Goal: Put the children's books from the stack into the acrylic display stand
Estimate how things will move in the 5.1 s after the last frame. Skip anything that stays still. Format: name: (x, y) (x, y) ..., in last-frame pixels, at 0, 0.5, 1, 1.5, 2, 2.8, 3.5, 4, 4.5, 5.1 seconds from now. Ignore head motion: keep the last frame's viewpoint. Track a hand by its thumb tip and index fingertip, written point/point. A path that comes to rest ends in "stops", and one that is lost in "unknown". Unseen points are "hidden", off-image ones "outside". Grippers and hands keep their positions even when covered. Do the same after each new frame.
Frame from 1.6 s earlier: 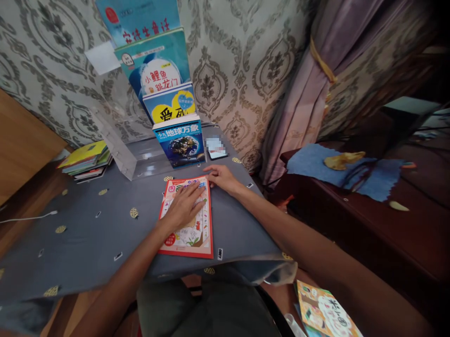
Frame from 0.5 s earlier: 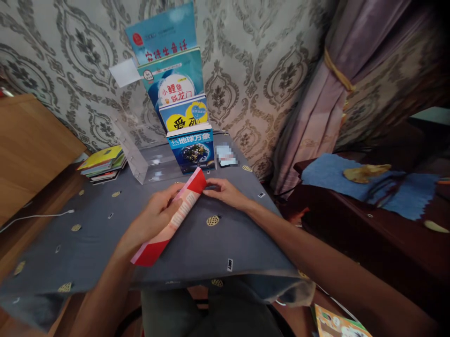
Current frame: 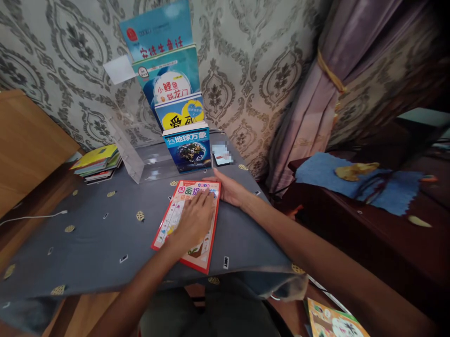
red-bordered picture puzzle book: (188, 223) (191, 220) (185, 211) (183, 189) (188, 189) (188, 186) (188, 184) (190, 186) (183, 193) (173, 195)
left hand: (213, 208)/(216, 195) (182, 191)/(181, 182) (169, 184)/(169, 183) (159, 183)/(167, 182) (175, 199)/(181, 187) (175, 197)/(180, 186) (173, 196)/(180, 186) (173, 197)/(181, 186) (171, 199)/(177, 192) (150, 195)/(155, 191)
right hand: (212, 169)/(201, 180) (207, 182)/(204, 175) (194, 198)/(189, 193) (191, 195)/(187, 193) (192, 196)/(191, 190) (190, 194)/(191, 189) (187, 192)/(189, 184) (190, 190)/(194, 188) unknown

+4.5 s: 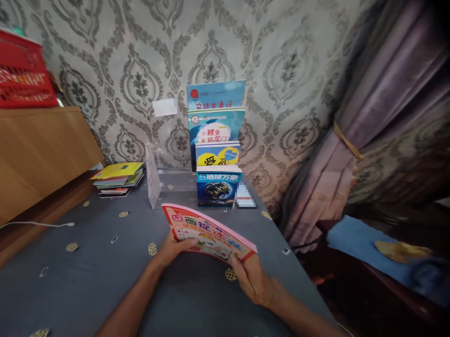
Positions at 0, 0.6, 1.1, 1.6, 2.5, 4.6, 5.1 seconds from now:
red-bordered picture puzzle book: (208, 236) (205, 240) (188, 240) (182, 230) (163, 195) (160, 114) (165, 125)
left hand: (198, 241)/(199, 231) (180, 234)/(181, 228) (168, 244)/(168, 241) (157, 233)/(159, 237) (133, 196)/(142, 187) (140, 119)/(142, 115) (146, 125)/(149, 127)

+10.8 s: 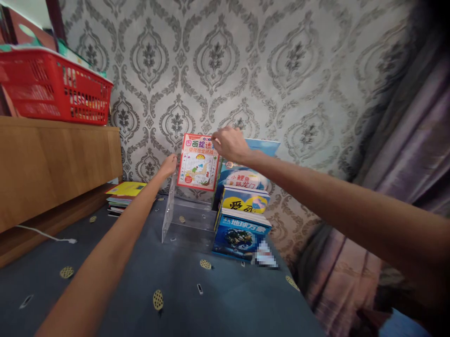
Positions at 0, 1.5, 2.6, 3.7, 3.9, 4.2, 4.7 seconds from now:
yellow book with red spine: (128, 189) (134, 188) (121, 226) (151, 316) (153, 313) (156, 306) (153, 307)
right hand: (214, 141)/(212, 144) (178, 307)/(168, 296) (173, 307)/(163, 303) (176, 299)/(167, 294) (181, 295)/(172, 291) (191, 296)/(181, 293) (196, 292)/(185, 286)

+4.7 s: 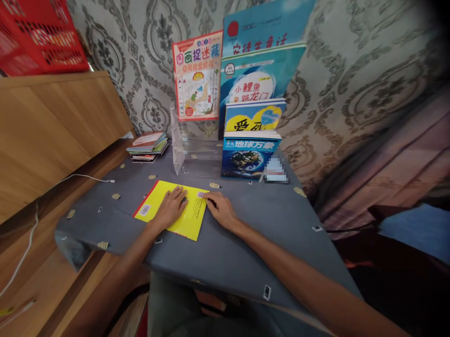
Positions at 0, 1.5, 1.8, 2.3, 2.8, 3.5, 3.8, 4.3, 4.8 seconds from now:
yellow book with red spine: (174, 209) (209, 223) stops
left hand: (185, 201)/(187, 192) (212, 211)/(215, 201) (187, 197)/(194, 190) (180, 220)/(187, 212) (179, 247)/(184, 237) (178, 246)/(185, 243) (179, 246)/(186, 235) stops
right hand: (207, 201)/(199, 198) (234, 212)/(228, 200) (234, 212)/(229, 201) (234, 212)/(230, 201) (181, 238)/(169, 230) (169, 233)/(162, 228) (175, 222)/(168, 216) (187, 197)/(182, 191) (197, 200)/(190, 195)

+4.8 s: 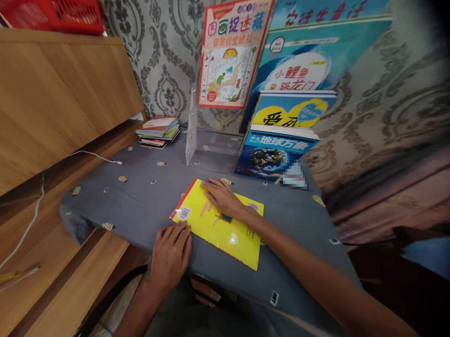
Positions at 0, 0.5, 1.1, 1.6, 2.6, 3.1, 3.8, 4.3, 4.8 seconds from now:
yellow book with red spine: (220, 219) (220, 219) (220, 219) (220, 219) (220, 219) (219, 218) (225, 265) stops
left hand: (188, 236)/(193, 228) (195, 202)/(193, 206) (218, 201)/(227, 196) (244, 210)/(260, 210) (227, 267)/(254, 264) (189, 247)/(210, 243) (190, 267)/(203, 242) (188, 263)/(202, 240) (188, 258)/(200, 239)
right hand: (207, 193)/(199, 187) (254, 209)/(243, 201) (267, 202)/(256, 196) (271, 200)/(260, 192) (264, 205)/(256, 199) (264, 206)/(255, 201) (274, 326)/(268, 294) (281, 306)/(263, 285) (276, 304)/(260, 287)

